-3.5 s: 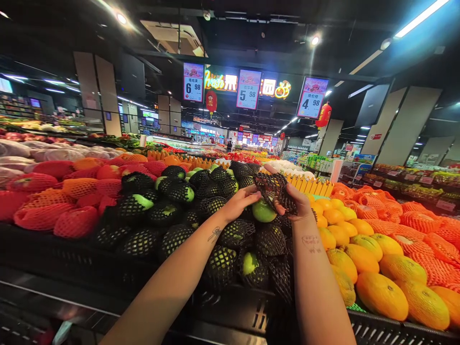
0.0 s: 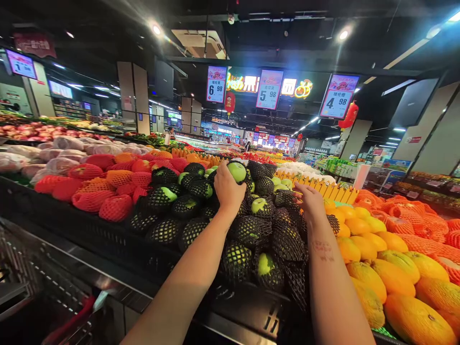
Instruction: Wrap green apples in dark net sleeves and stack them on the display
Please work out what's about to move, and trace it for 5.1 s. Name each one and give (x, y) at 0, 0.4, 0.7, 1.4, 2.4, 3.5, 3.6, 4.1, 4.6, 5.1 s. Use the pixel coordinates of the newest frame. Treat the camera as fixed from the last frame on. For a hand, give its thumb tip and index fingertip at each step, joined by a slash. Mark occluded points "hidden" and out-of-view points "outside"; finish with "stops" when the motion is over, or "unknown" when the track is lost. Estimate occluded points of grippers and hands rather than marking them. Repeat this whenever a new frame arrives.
green apple: (236, 172) (244, 185) (241, 185) hidden hidden hidden hidden hidden hidden hidden
green apple in dark net: (261, 208) (261, 208) (262, 206) (291, 183) (280, 182) (266, 205) (267, 205) (261, 204) (275, 186) (269, 185)
left hand: (242, 182)/(230, 162) (248, 193)/(233, 178) (249, 188)/(235, 174) (256, 178)/(259, 171) (269, 185)/(268, 166) (263, 193)/(267, 193) (262, 190)/(265, 190) (252, 179)/(256, 180) (277, 191)/(271, 183) (267, 182)/(266, 181)
right hand: (291, 181)/(296, 186) (296, 180)/(300, 186) (266, 211)/(258, 195) (282, 182)/(297, 175) (272, 195)/(286, 170) (260, 207)/(262, 197) (260, 211)/(261, 197) (260, 216)/(263, 195) (265, 199)/(284, 169) (282, 183)/(279, 180)

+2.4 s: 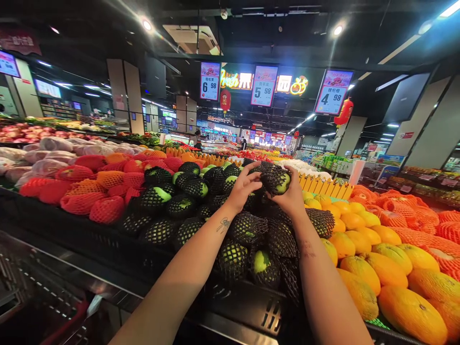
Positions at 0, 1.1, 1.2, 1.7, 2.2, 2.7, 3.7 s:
green apple in dark net: (275, 179) (263, 203) (263, 203) (257, 202) (270, 183) (265, 182) (272, 186)
left hand: (263, 182)/(263, 163) (259, 190)/(263, 190) (257, 188)/(260, 188) (247, 177)/(251, 178) (272, 188)/(266, 180) (262, 180)/(262, 179) (250, 163)/(247, 165)
right hand: (267, 192)/(281, 167) (256, 205)/(258, 195) (255, 208)/(257, 195) (256, 214)/(259, 193) (260, 197)/(278, 166) (276, 180)/(274, 177) (263, 195)/(273, 174)

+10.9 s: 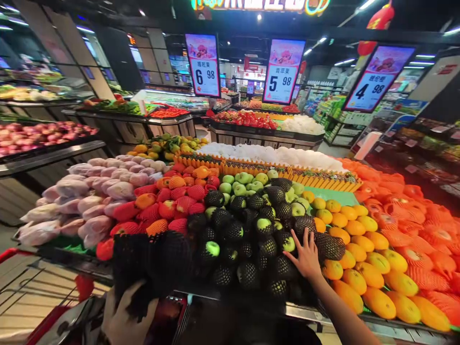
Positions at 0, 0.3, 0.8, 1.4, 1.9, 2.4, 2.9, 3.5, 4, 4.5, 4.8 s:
bundle of dark net sleeves: (151, 263) (188, 248) (171, 256) (200, 180) (203, 189) stops
green apple: hidden hidden hidden hidden hidden hidden hidden hidden (235, 240) (219, 238) (223, 244)
dark net sleeve: hidden hidden hidden hidden hidden (241, 270) (243, 259) (268, 261) (256, 248) (262, 251) (255, 246)
left hand: (150, 289)/(145, 282) (186, 268)/(182, 263) (171, 276)/(165, 270) (204, 191)/(201, 180) (194, 203)/(191, 187) (184, 219)/(183, 210) (221, 230)/(227, 222) (208, 216)/(215, 204) (238, 254)/(237, 229) (224, 247)/(221, 227) (226, 256)/(226, 232)
right hand: (285, 249)/(293, 231) (285, 251)/(292, 231) (293, 250)/(300, 232) (266, 234)/(271, 219) (250, 280)/(242, 264) (237, 276)/(243, 255) (245, 256)/(251, 259) (272, 253)/(279, 259) (262, 239)/(270, 245) (270, 240)/(275, 245) (265, 237)/(270, 240)

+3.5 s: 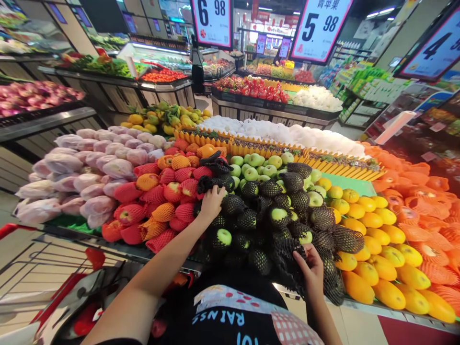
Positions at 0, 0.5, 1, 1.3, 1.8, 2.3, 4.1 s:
green apple: hidden (249, 232) (231, 228) (236, 235) (244, 236) (246, 235) (237, 249)
dark net sleeve: (288, 259) (274, 243) (279, 246) (272, 240) (258, 252) (250, 256) (237, 250)
left hand: (217, 202)/(224, 189) (252, 246)/(251, 220) (237, 237)/(233, 215) (239, 247)/(238, 222) (245, 250)/(247, 220) (244, 249)/(244, 245) (235, 237)/(239, 242)
right hand: (294, 252)/(300, 257) (281, 234)/(290, 241) (289, 235)/(294, 239) (285, 231)/(288, 234) (266, 239)/(271, 242) (251, 243)/(254, 244) (252, 242)/(247, 249)

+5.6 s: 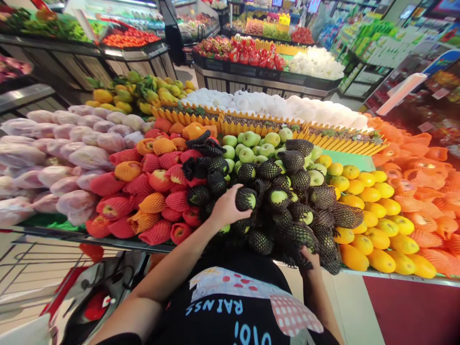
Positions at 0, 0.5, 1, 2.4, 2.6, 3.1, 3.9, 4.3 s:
green apple in dark net: hidden (281, 243) (261, 235) (262, 226) stops
green apple: hidden hidden hidden (224, 193) (223, 194) (211, 200) (226, 206) (226, 207)
left hand: (249, 209)/(243, 186) (267, 231)/(266, 226) (231, 191)/(231, 191) (222, 202)/(228, 190) (220, 203)/(226, 187) (208, 209)/(215, 190) (231, 216)/(230, 197) (259, 219)/(266, 215)

